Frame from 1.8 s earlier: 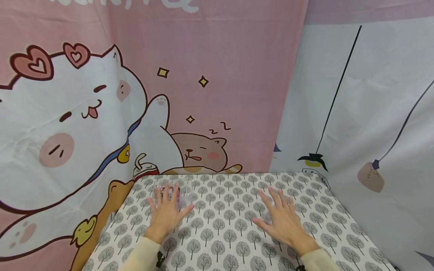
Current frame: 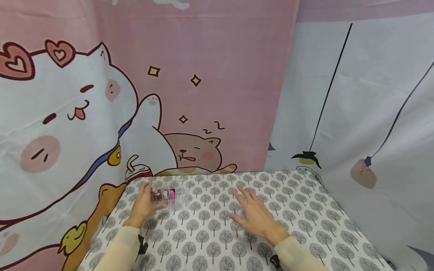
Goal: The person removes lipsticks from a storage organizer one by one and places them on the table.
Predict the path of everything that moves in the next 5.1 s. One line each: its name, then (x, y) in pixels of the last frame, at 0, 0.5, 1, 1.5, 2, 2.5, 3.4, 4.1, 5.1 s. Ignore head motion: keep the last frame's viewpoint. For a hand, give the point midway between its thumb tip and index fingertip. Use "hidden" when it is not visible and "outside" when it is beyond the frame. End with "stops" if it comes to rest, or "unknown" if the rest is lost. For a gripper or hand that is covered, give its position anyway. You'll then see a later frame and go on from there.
clear acrylic lipstick organizer: (171, 197) (175, 198) (180, 199) (186, 202) (190, 203) (196, 205) (206, 209) (217, 210) (226, 213)
bright pink lipstick: (172, 195) (176, 196) (182, 198) (188, 201) (193, 202) (199, 204) (210, 208) (220, 210) (231, 213)
black lipstick: (173, 190) (177, 191) (183, 193) (188, 196) (194, 197) (199, 199) (210, 202) (220, 204) (230, 207)
left hand: (162, 193) (166, 195) (171, 197) (177, 199) (182, 201) (187, 203) (198, 207) (208, 209) (217, 212)
right hand: (235, 202) (231, 202) (227, 203) (221, 206) (215, 213) (220, 217) (233, 219) (242, 219) (255, 222)

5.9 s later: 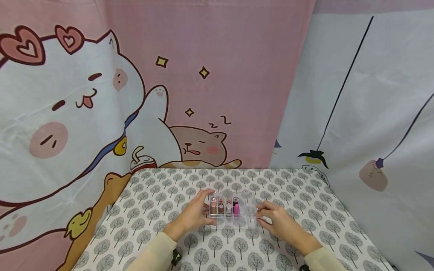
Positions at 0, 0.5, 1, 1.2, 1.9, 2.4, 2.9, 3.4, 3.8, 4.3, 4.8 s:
right hand: (260, 220) (260, 217) (255, 210) (250, 210) (240, 209) (239, 208) (238, 208) (238, 208) (238, 209) (238, 208) (239, 206)

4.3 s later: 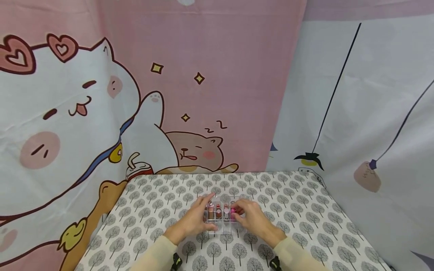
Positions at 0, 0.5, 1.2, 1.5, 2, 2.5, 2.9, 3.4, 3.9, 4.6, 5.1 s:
bright pink lipstick: (233, 214) (233, 212) (234, 211) (234, 209) (238, 205) (242, 200) (246, 196) (252, 192) (257, 192) (262, 197) (263, 199)
right hand: (236, 213) (237, 210) (238, 207) (239, 205) (243, 201) (247, 196) (251, 192) (259, 187) (264, 188) (267, 193) (268, 195)

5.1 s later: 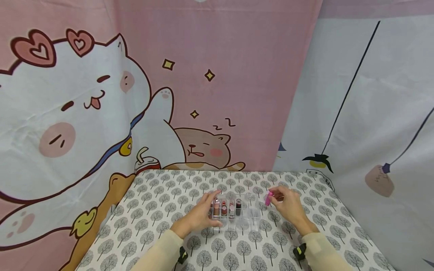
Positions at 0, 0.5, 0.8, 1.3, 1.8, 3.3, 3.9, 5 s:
right hand: (275, 195) (274, 199) (274, 200) (273, 200) (274, 198) (264, 197) (257, 202) (246, 205)

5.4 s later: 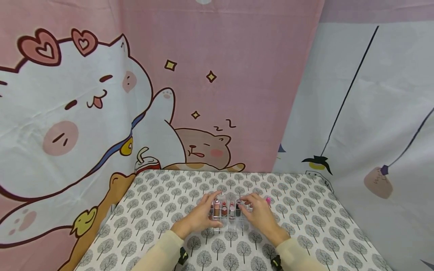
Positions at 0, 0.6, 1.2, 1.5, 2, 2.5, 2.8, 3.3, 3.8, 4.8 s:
black lipstick: (238, 209) (238, 209) (238, 208) (238, 209) (238, 208) (239, 208) (238, 208) (239, 206) (241, 203) (247, 201)
right hand: (245, 204) (243, 204) (243, 204) (243, 204) (243, 204) (243, 204) (244, 203) (245, 201) (247, 198) (255, 195)

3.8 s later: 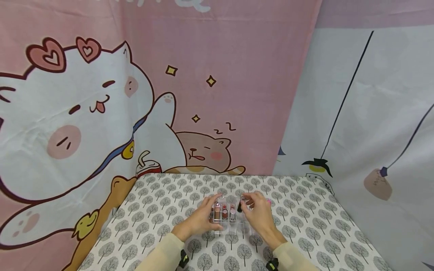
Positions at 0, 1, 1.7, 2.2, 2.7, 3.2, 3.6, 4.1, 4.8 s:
black lipstick: (241, 205) (247, 203) (254, 199) (261, 197) (270, 193) (276, 194) (278, 199) (276, 204) (275, 208)
right hand: (247, 200) (255, 197) (262, 194) (269, 190) (279, 188) (284, 189) (285, 193) (283, 199) (281, 202)

